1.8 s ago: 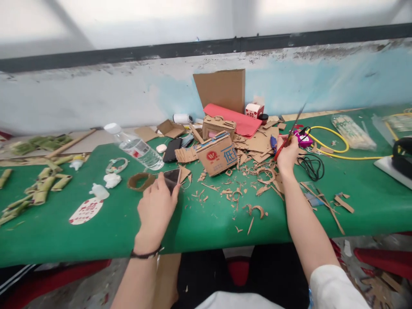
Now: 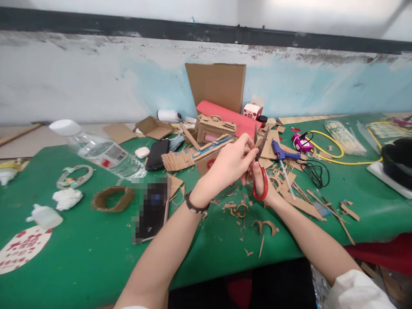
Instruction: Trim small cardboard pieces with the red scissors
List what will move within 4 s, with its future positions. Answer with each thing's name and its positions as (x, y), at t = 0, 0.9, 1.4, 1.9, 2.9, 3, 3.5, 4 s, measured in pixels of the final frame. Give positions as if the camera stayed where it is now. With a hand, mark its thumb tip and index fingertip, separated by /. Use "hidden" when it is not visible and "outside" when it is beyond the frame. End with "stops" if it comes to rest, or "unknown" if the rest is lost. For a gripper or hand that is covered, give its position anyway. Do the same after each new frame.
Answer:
red-handled scissors: (257, 160) (256, 161) (250, 163) (249, 165) (256, 161) stops
tiny cardboard piece: (255, 148) (255, 145) (245, 145) (241, 141) (255, 135) stops
left hand: (259, 151)/(255, 154) (253, 146)/(254, 148) (243, 143)/(243, 147) (240, 136)/(240, 133) (251, 147)/(258, 124) (251, 148)/(257, 124) (257, 147)/(253, 127) (252, 147)/(257, 124)
right hand: (254, 162)/(242, 173) (253, 163)/(245, 174) (244, 168)/(241, 174) (241, 170)/(241, 179) (246, 166)/(245, 176) (246, 166)/(244, 174) (254, 163)/(245, 173) (252, 164)/(245, 173)

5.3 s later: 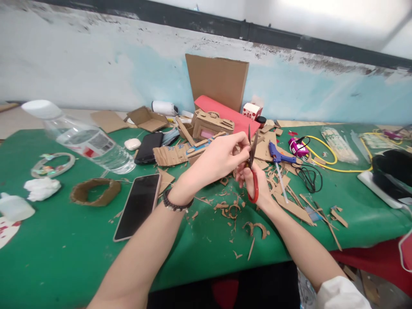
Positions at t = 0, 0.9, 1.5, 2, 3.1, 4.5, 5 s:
tiny cardboard piece: (249, 147) (251, 144) (250, 145) (251, 139) (255, 141) (255, 144) (250, 143)
left hand: (249, 150)/(246, 155) (251, 147)/(251, 151) (249, 145)/(249, 144) (254, 138)/(247, 135) (255, 142)/(253, 144) (253, 145)/(256, 146) (250, 146)/(248, 141)

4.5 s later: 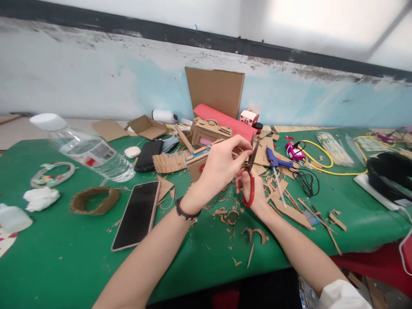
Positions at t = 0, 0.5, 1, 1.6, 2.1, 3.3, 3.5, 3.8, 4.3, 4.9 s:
red-handled scissors: (249, 168) (247, 169) (242, 171) (249, 168) (245, 170) (242, 171) (245, 169) (242, 168) (265, 163) (280, 156)
tiny cardboard piece: (251, 150) (246, 149) (239, 154) (245, 152) (242, 154) (237, 156) (241, 155) (239, 153) (244, 166) hidden
left hand: (249, 152)/(252, 152) (246, 152)/(244, 147) (239, 157)/(237, 150) (247, 155)/(244, 154) (242, 157)/(241, 160) (241, 159)/(236, 163) (244, 157)/(241, 160) (242, 154)/(239, 157) (243, 166)/(244, 168) (252, 191)/(252, 191)
right hand: (241, 170)/(238, 176) (238, 172)/(236, 178) (232, 178)/(235, 184) (238, 173)/(240, 179) (236, 175)/(237, 179) (234, 177)/(237, 182) (236, 175)/(236, 178) (235, 174)/(235, 180) (248, 164)/(246, 167) (269, 150)/(263, 153)

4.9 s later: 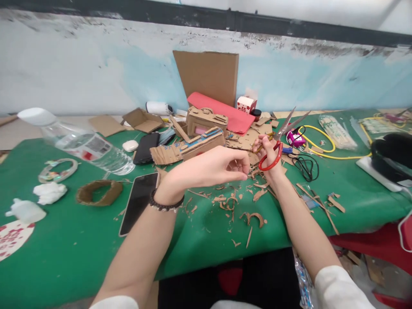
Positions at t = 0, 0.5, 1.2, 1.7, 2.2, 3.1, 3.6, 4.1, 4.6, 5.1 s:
red-handled scissors: (277, 141) (273, 137) (278, 139) (275, 140) (250, 148) (248, 152) stops
cardboard box model with red and blue print: (203, 144) (209, 152) (210, 156) (210, 155) (198, 151) stops
small cardboard strip: hidden hidden hidden hidden (240, 122) (246, 130) (252, 124) (249, 120) (247, 127) (247, 128)
left hand: (246, 176)/(246, 176) (240, 162)/(242, 162) (244, 168)/(247, 166) (241, 164)/(249, 152) (246, 123)/(235, 121) (249, 132)/(245, 131) (247, 127)/(245, 131) (246, 124)/(237, 122) (249, 130)/(244, 132) (249, 131)/(245, 130)
right hand: (264, 135)/(260, 139) (262, 144)/(259, 134) (272, 137)/(266, 133) (267, 139)/(263, 134) (244, 158)/(235, 146) (242, 157)/(234, 146) (243, 156)/(234, 153) unknown

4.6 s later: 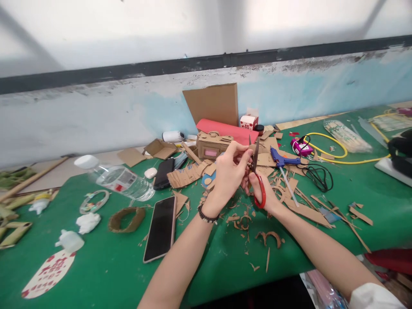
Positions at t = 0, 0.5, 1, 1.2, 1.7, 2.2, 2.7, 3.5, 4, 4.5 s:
small cardboard strip: (250, 149) (251, 149) (251, 148) (252, 149) (249, 146) (255, 154) (245, 156) (248, 156) (250, 150) (248, 151)
left hand: (253, 151)/(249, 152) (253, 152)/(249, 151) (254, 150)/(249, 147) (256, 149)/(247, 150) (251, 148)/(247, 147) (257, 155)/(254, 157) (247, 158)/(241, 167) (247, 158)/(240, 168) (251, 152)/(248, 154) (250, 152)/(245, 155)
right hand: (248, 172)/(241, 177) (249, 172)/(247, 186) (248, 172)/(246, 187) (248, 171)/(247, 186) (253, 171)/(242, 175) (253, 171)/(248, 183) (244, 176)/(243, 182) stops

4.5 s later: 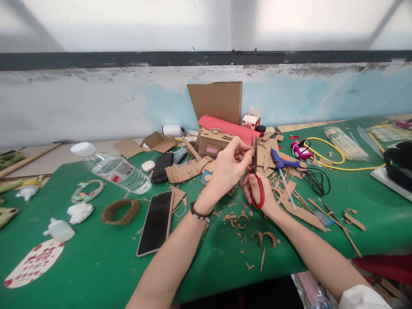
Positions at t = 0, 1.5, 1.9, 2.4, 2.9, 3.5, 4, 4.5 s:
left hand: (253, 152)/(248, 154) (255, 153)/(252, 153) (253, 156)/(248, 163) (255, 154)/(252, 156) (251, 153)/(243, 154) (253, 154)/(244, 155) (249, 158)/(242, 158) (253, 154)/(246, 161)
right hand: (249, 174)/(244, 184) (250, 173)/(244, 184) (247, 175)/(245, 181) (248, 172)/(245, 174) (245, 175)/(244, 180) (246, 174)/(244, 182) (243, 176)/(245, 184) (246, 173)/(246, 181)

